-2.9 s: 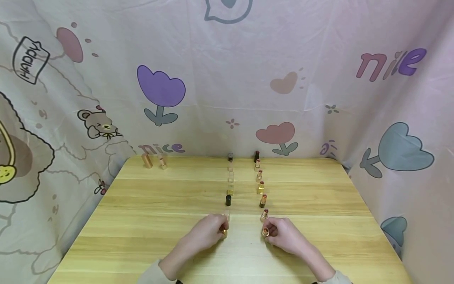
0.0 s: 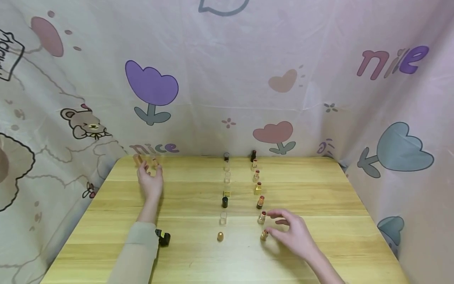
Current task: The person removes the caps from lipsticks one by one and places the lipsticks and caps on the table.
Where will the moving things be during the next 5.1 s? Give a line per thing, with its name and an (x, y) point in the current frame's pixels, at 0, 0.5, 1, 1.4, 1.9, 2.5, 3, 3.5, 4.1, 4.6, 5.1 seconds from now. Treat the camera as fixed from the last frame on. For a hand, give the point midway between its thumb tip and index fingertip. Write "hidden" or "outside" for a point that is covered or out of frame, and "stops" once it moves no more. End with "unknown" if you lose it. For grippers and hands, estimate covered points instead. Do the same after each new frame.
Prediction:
red lipstick with clear and gold base: (155, 165) (153, 164) (154, 164) (159, 168) (166, 166) (177, 165) (191, 168) (198, 167) (198, 169) (203, 167) (204, 162)
clear lipstick cap: (154, 160) (150, 160) (150, 161) (152, 164) (159, 163) (170, 163) (183, 165) (187, 165) (188, 165) (180, 164) (178, 160)
left hand: (144, 164) (145, 161) (147, 161) (147, 162) (154, 163) (164, 164) (173, 165) (179, 165) (180, 165) (173, 162) (171, 159)
right hand: (263, 224) (253, 201) (238, 182) (225, 172) (211, 164) (201, 159) (193, 163) (189, 170) (191, 170) (196, 170) (198, 164)

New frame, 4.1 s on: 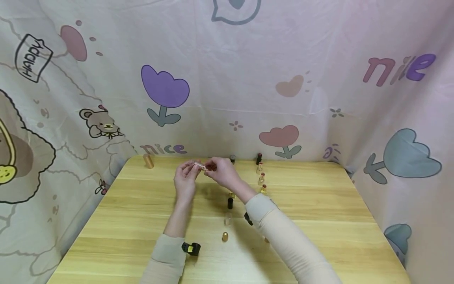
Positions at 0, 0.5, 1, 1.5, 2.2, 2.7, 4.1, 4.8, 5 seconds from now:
red lipstick with clear and gold base: (206, 169) (211, 167) (212, 163) (213, 165) (214, 173) stops
clear lipstick cap: (196, 165) (189, 163) (187, 159) (194, 161) (195, 174) (194, 179) stops
left hand: (189, 165) (182, 162) (181, 159) (190, 162) (191, 173) (190, 180) (187, 178) (155, 152) (147, 150)
right hand: (199, 170) (204, 169) (205, 164) (205, 167) (210, 177) (209, 182) (209, 182) (203, 167) (200, 164)

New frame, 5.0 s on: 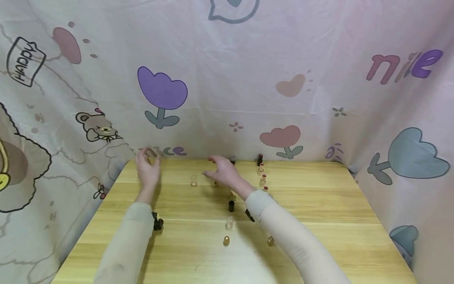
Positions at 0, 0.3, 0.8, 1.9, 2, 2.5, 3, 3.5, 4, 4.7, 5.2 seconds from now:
rose gold lipstick: (148, 162) (147, 161) (146, 160) (174, 171) (176, 172) (184, 174) (185, 179) (188, 179) (188, 175) (202, 172) (208, 180)
rose gold lipstick cap: (148, 159) (144, 157) (144, 160) (164, 168) (166, 169) (173, 172) (175, 175) (177, 175) (177, 172) (172, 173) (185, 186)
left hand: (145, 153) (138, 154) (140, 159) (155, 166) (157, 167) (165, 171) (167, 174) (169, 173) (166, 171) (168, 174) (183, 188)
right hand: (200, 166) (191, 166) (180, 168) (174, 169) (173, 170) (174, 179) (177, 182) (179, 181) (181, 179) (194, 174) (200, 184)

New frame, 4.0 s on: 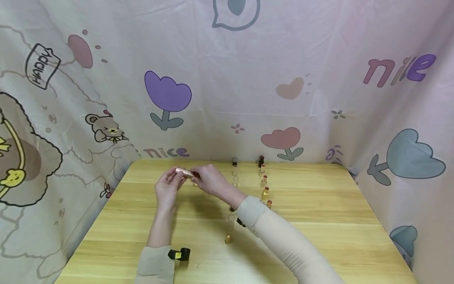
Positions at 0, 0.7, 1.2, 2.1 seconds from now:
rose gold lipstick: (192, 174) (205, 172) (210, 179) (213, 192)
rose gold lipstick cap: (181, 171) (177, 172) (189, 185) (193, 194)
left hand: (171, 170) (172, 173) (187, 187) (191, 197)
right hand: (185, 178) (197, 174) (202, 183) (208, 198)

